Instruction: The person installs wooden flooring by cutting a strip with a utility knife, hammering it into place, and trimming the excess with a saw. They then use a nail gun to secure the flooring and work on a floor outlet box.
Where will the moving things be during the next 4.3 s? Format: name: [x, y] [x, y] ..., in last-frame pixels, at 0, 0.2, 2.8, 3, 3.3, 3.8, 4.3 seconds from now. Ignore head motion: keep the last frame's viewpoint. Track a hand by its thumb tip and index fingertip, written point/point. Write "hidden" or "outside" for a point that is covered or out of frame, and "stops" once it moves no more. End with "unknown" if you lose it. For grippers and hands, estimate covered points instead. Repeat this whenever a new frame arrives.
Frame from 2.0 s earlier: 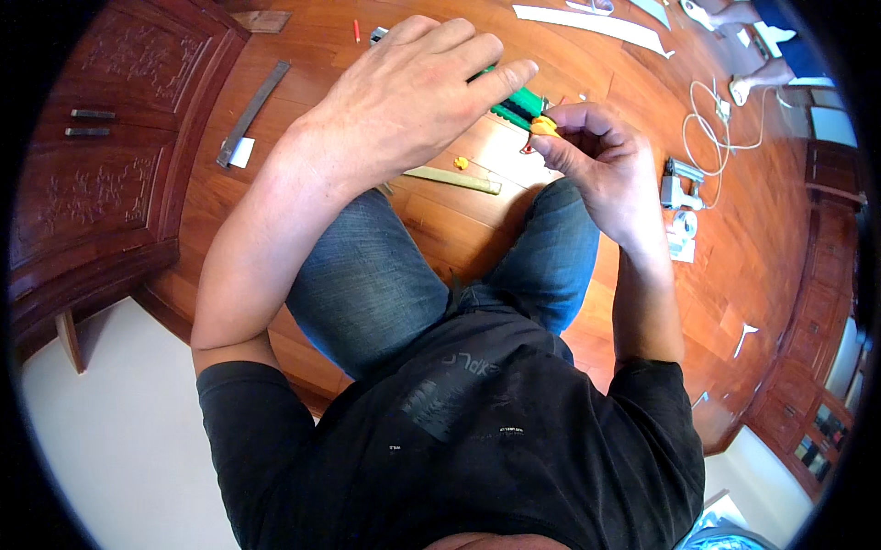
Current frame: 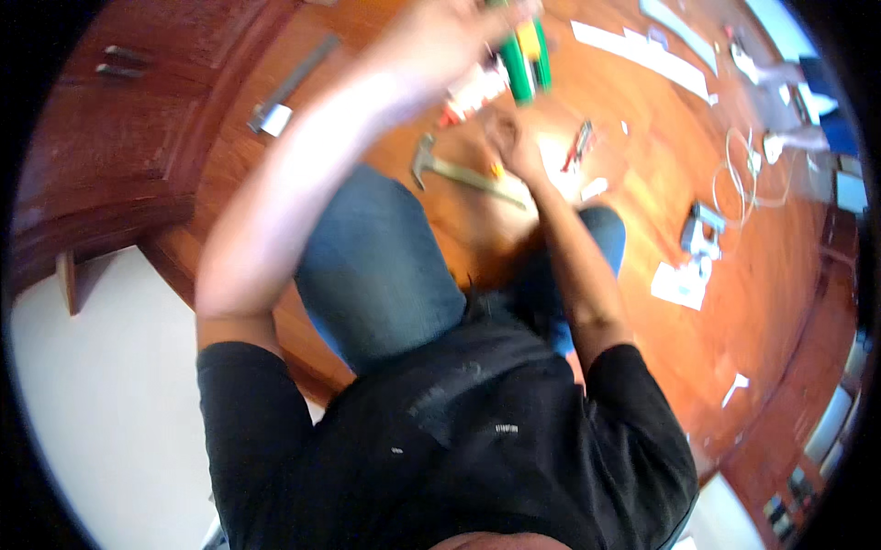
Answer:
green utility knife: [520, 41] [521, 55] [555, 33] [641, 157] [657, 249] hidden hidden
yellow knife end cap: [497, 170] [495, 166] [565, 101] [633, 171] hidden hidden hidden
left hand: outside/[540, 14] [540, 55]/[534, 53] [506, 61]/[496, 17] [489, 63]/outside unknown
right hand: [501, 104]/[494, 90] [494, 168]/[494, 153] [509, 94]/[543, 76] [614, 166]/[625, 160] [637, 247]/[648, 243] [621, 230]/[629, 228] [692, 161]/[669, 125]

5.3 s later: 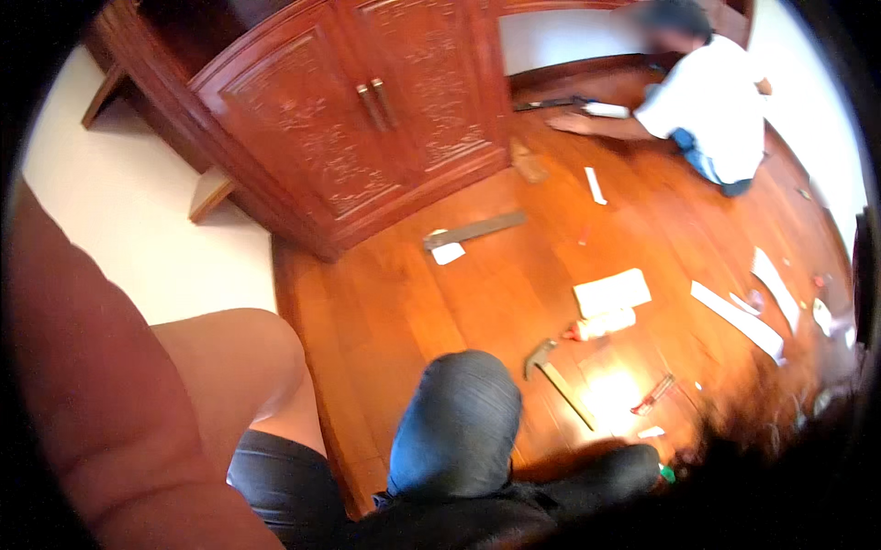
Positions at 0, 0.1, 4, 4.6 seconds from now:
claw hammer with wooden handle: [559, 385] [559, 385] [555, 379] [537, 283]
left hand: [268, 516]/[196, 473] [288, 503]/[243, 454] [519, 358]/[535, 347] [485, 287]/[483, 272]
right hand: [685, 443]/[683, 431] [670, 448]/[670, 436] [605, 479]/[624, 467] [603, 530]/[615, 537]

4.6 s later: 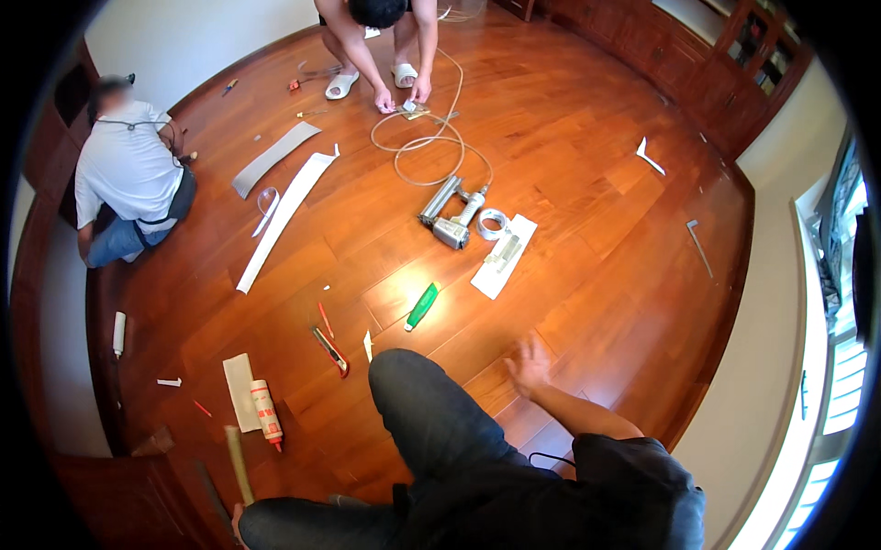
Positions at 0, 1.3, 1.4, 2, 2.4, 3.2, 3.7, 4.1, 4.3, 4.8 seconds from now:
claw hammer with wooden handle: [240, 470] [364, 269] [367, 262] [354, 241] [363, 227] stops
left hand: [255, 508]/[243, 508] [349, 299]/[336, 291] [354, 291]/[341, 286] [350, 267]/[338, 264] [346, 200]/[333, 196] [348, 207]/[337, 198] [352, 211]/[340, 202] stops
right hand: [509, 363]/[522, 342] [551, 380]/[568, 362] [552, 382]/[569, 364] [554, 399]/[575, 380] [556, 398]/[577, 377] [462, 152]/[466, 141] [428, 148]/[429, 138] unknown

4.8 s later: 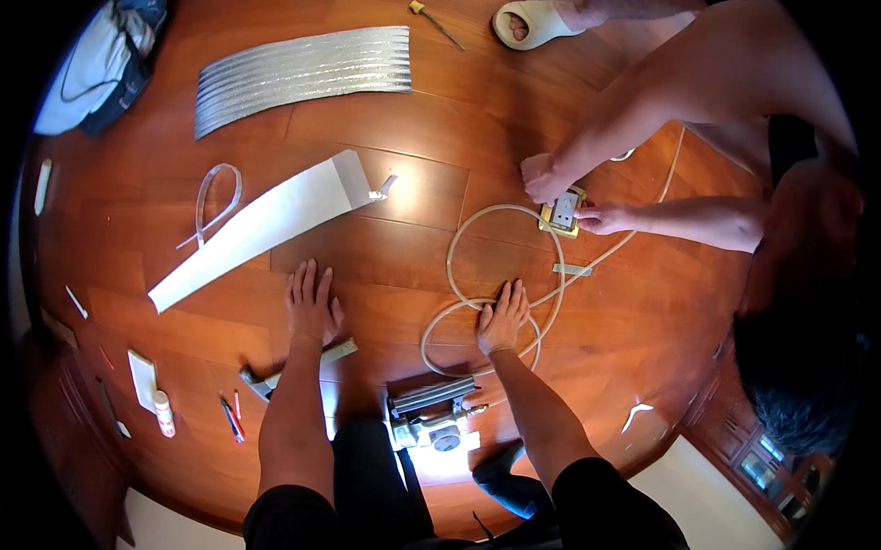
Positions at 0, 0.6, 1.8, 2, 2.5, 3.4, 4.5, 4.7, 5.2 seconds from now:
coiled translucent air hose: [485, 302] [485, 302] [517, 326] [490, 289] [434, 279] stops
left hand: [332, 299]/[327, 268] [340, 343]/[331, 318] [528, 382]/[529, 360] [551, 308]/[553, 289] [507, 234]/[494, 227] [542, 197]/[534, 188] stops
right hand: [488, 305]/[510, 283] [481, 292]/[502, 270] [604, 339]/[597, 339] [618, 336]/[613, 340] [618, 283]/[618, 267] [561, 231]/[573, 200] [554, 233]/[554, 206] [563, 237]/[563, 208] [575, 263]/[580, 238]

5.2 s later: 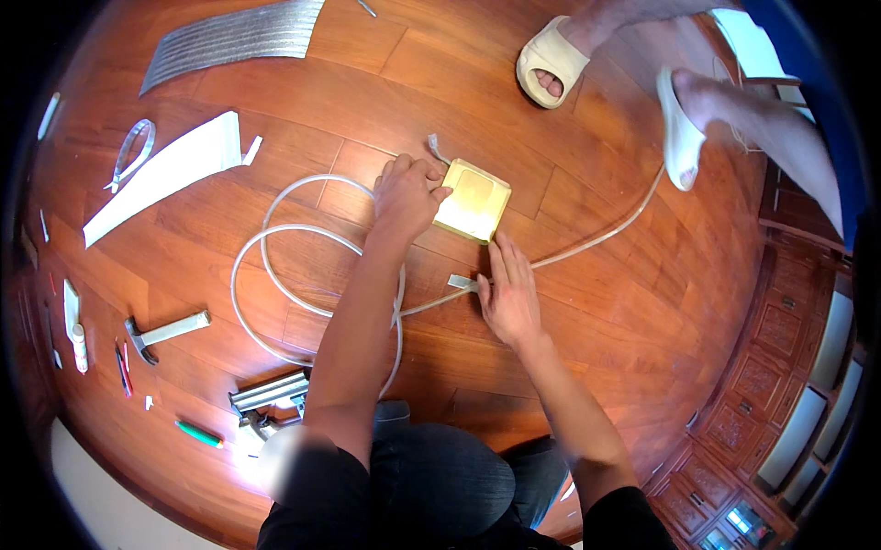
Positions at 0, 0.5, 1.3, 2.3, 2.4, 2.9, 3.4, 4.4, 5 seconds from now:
left hand: [448, 190]/[434, 178] [443, 188]/[431, 179] [448, 190]/[436, 181] [445, 190]/[434, 179] [445, 190]/[433, 177] [449, 163]/[434, 167] [450, 158]/[435, 162] [445, 192]/[435, 177] [444, 192]/[432, 180]
right hand: [485, 278]/[494, 244] [455, 233]/[453, 194] [481, 250]/[491, 203] [444, 238]/[461, 200] [444, 239]/[461, 200] [444, 240]/[462, 199] [441, 242]/[463, 197] [458, 231]/[469, 190] [487, 228]/[485, 205]

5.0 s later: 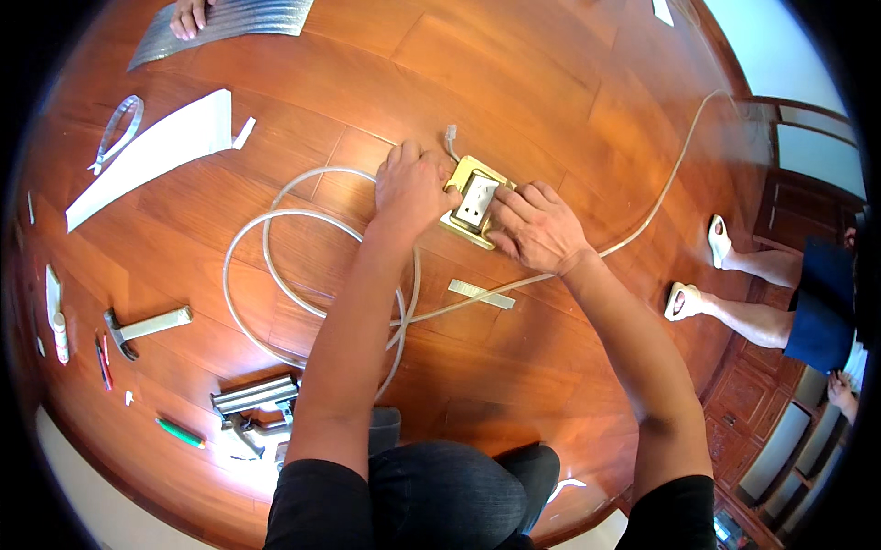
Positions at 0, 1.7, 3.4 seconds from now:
left hand: [450, 190]/[438, 176] [454, 162]/[449, 157] [450, 190]/[449, 148]
right hand: [495, 232]/[495, 207] [471, 237]/[506, 186] [473, 231]/[500, 195]

